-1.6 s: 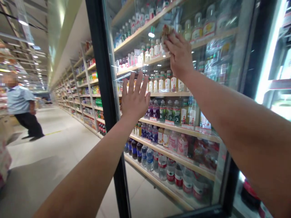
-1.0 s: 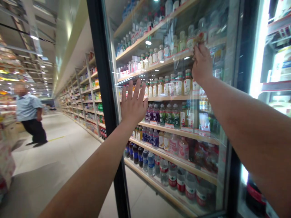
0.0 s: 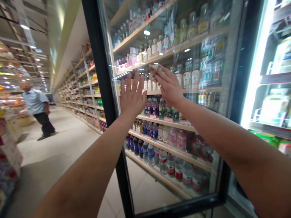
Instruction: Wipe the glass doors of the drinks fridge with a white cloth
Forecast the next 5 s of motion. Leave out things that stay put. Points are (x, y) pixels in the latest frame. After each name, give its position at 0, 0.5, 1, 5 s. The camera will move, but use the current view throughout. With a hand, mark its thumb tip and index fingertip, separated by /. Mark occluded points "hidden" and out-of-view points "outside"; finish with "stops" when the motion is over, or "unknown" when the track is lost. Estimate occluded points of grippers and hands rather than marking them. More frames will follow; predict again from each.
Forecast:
crumpled white cloth: (155, 71) (193, 64) hidden hidden
left hand: (146, 92)/(145, 75) (145, 77)/(141, 64) (142, 64)/(138, 44) unknown
right hand: (161, 82)/(152, 72) (191, 77)/(188, 66) unknown

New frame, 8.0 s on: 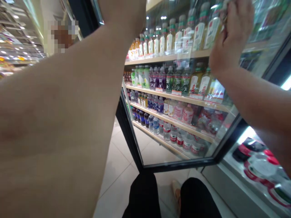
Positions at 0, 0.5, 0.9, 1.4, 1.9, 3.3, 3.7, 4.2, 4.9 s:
crumpled white cloth: (226, 11) (197, 25) (187, 33) outside (204, 1) (233, 24) (268, 40) (234, 34) (205, 24)
right hand: (219, 32)/(223, 8) (200, 44)/(195, 24) (194, 47)/(187, 26) (193, 47)/(194, 18) (192, 47)/(189, 20) (219, 60)/(219, 40) (241, 68)/(254, 46) (225, 60)/(230, 38) (201, 55)/(195, 35)

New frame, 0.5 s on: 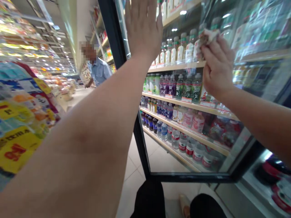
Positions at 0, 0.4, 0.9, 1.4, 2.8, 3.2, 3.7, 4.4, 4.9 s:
crumpled white cloth: (208, 38) (198, 46) (220, 16) (215, 19) (245, 35) (290, 46) (247, 44) (216, 38) (198, 43)
left hand: (156, 13)/outside (159, 34)/(159, 0) (159, 59)/(163, 33) (160, 61)/(163, 32) (166, 70)/(167, 26) (166, 70)/(167, 26) (167, 69)/(166, 27) (170, 76)/(167, 26) (168, 71)/(167, 27)
right hand: (211, 54)/(206, 38) (205, 57)/(198, 40) (204, 57)/(205, 32) (203, 57)/(200, 34) (232, 68)/(231, 50) (258, 75)/(273, 52) (239, 67)/(243, 47) (212, 65)/(206, 47) (199, 71)/(189, 53)

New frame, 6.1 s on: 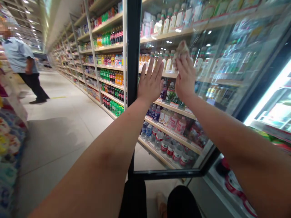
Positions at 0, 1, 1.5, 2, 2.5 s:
crumpled white cloth: (181, 51) (171, 68) (192, 48) (199, 52) (189, 67)
left hand: (163, 87)/(165, 63) (163, 82)/(165, 63) (163, 87)/(165, 62) (164, 82)/(164, 62) (164, 94)/(166, 63)
right hand: (178, 72)/(173, 59) (174, 80)/(165, 69) (187, 69)/(181, 56) (192, 73)/(188, 58) (190, 82)/(186, 68)

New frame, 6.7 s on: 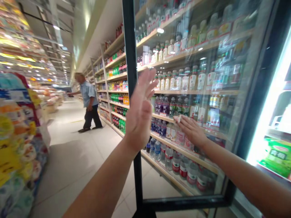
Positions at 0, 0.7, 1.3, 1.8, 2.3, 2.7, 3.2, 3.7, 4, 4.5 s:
crumpled white cloth: (178, 121) (206, 69) (198, 72) (214, 68) (201, 56) (183, 67) (197, 66) (190, 72) (197, 74) (194, 60)
left hand: (148, 106)/(149, 66) (160, 81)/(159, 67) (161, 81)/(159, 66) (164, 81)/(164, 66) (167, 83)/(165, 65) (166, 80)/(165, 65) stops
right hand: (186, 127)/(177, 120) (200, 86)/(200, 72) (202, 84)/(195, 73) (207, 82)/(205, 71) (193, 67)/(193, 55) (184, 79)/(181, 68) (188, 82)/(186, 68) (185, 88)/(182, 76) (191, 89)/(190, 77) (186, 73)/(184, 62)

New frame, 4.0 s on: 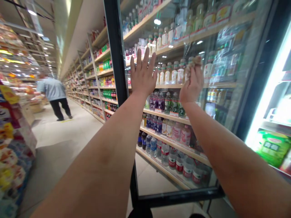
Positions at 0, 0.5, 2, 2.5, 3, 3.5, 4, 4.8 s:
crumpled white cloth: (194, 64) (191, 46) (232, 65) (212, 51) (170, 53) (180, 62) (169, 72) (177, 82)
left hand: (159, 68)/(156, 52) (158, 70)/(156, 52) (157, 70)/(158, 52) (159, 72)/(159, 50) (158, 71)/(159, 51) (157, 70)/(158, 51) (164, 85)/(172, 71) (165, 86)/(179, 77)
right hand: (187, 81)/(186, 68) (181, 63)/(179, 49) (223, 79)/(224, 66) (200, 70)/(197, 56) (177, 69)/(172, 59) (181, 75)/(177, 63) (188, 86)/(189, 70) (196, 95)/(202, 84)

